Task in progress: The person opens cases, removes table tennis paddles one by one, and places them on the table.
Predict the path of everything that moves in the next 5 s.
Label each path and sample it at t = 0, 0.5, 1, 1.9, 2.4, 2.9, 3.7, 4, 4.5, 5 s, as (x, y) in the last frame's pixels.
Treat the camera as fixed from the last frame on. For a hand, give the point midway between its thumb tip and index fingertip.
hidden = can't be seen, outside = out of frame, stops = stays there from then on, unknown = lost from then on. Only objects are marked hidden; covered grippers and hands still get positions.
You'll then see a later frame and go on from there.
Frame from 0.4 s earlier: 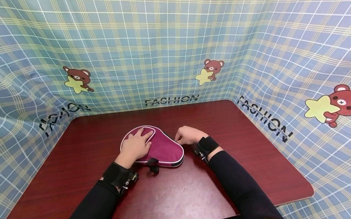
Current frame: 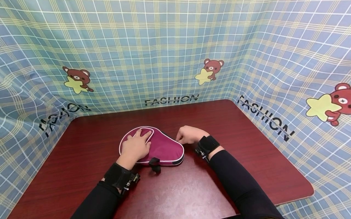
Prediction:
left hand: (151, 138) (152, 139) (152, 149) (152, 149) (153, 150) (153, 150) (151, 151) (153, 151) stops
right hand: (179, 145) (180, 144) (180, 143) (183, 142) (183, 142) (187, 140) (189, 139) stops

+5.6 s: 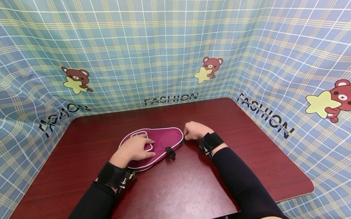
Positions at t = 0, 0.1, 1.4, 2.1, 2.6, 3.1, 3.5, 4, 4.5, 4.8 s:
right hand: (189, 137) (189, 137) (189, 137) (188, 139) (188, 140) (187, 139) (186, 139) (173, 131) (176, 134) (176, 133)

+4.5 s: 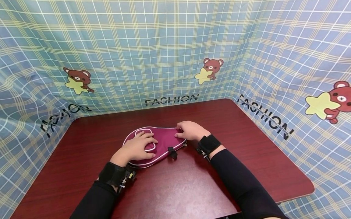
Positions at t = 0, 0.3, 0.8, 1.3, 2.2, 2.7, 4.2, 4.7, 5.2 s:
magenta paddle case: (153, 145) (153, 145) (153, 144) (156, 142) (157, 143) (160, 143) (160, 144) stops
left hand: (156, 150) (156, 149) (157, 145) (156, 143) (151, 137) (151, 135) (160, 144) (161, 145) (178, 157)
right hand: (177, 134) (177, 133) (174, 133) (177, 139) (175, 139) (176, 141) (173, 140) (177, 142) (178, 137)

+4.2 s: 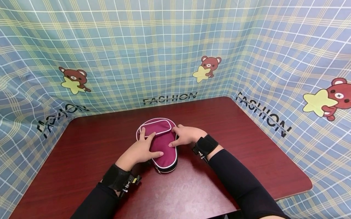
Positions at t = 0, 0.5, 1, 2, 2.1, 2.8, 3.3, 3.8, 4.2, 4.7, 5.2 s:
magenta paddle case: (159, 144) (160, 143) (160, 144) (158, 140) (158, 140) (151, 144) (144, 147) (141, 148) (141, 150) stops
left hand: (158, 143) (159, 144) (176, 156) (169, 150) (168, 149) (138, 125) (119, 137) (121, 146) (131, 145) (134, 146) (135, 146)
right hand: (171, 139) (175, 141) (176, 135) (177, 138) (178, 138) (177, 137) (177, 138) (177, 138) (177, 138) (175, 127) (164, 139)

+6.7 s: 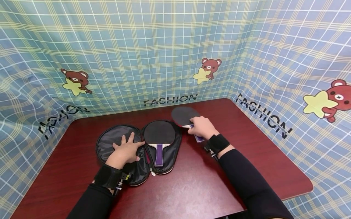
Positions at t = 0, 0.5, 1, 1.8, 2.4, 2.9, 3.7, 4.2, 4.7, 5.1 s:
black table tennis paddle with purple handle: (188, 120) (207, 117) (216, 117) (219, 120) stops
right hand: (190, 125) (210, 120) (219, 120) (224, 124) (206, 121) (182, 129) (160, 149) (161, 147) (162, 145) (164, 137)

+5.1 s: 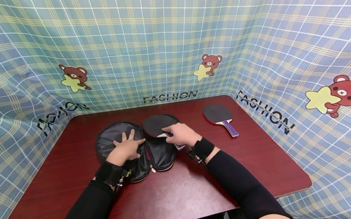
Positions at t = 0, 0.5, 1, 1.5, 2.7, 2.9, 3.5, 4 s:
black table tennis paddle with purple handle: (162, 129) (180, 110) (186, 118) (189, 121) (194, 119) stops
right hand: (164, 134) (182, 116) (187, 122) (191, 124) (193, 119) (178, 115) (174, 138) (175, 139)

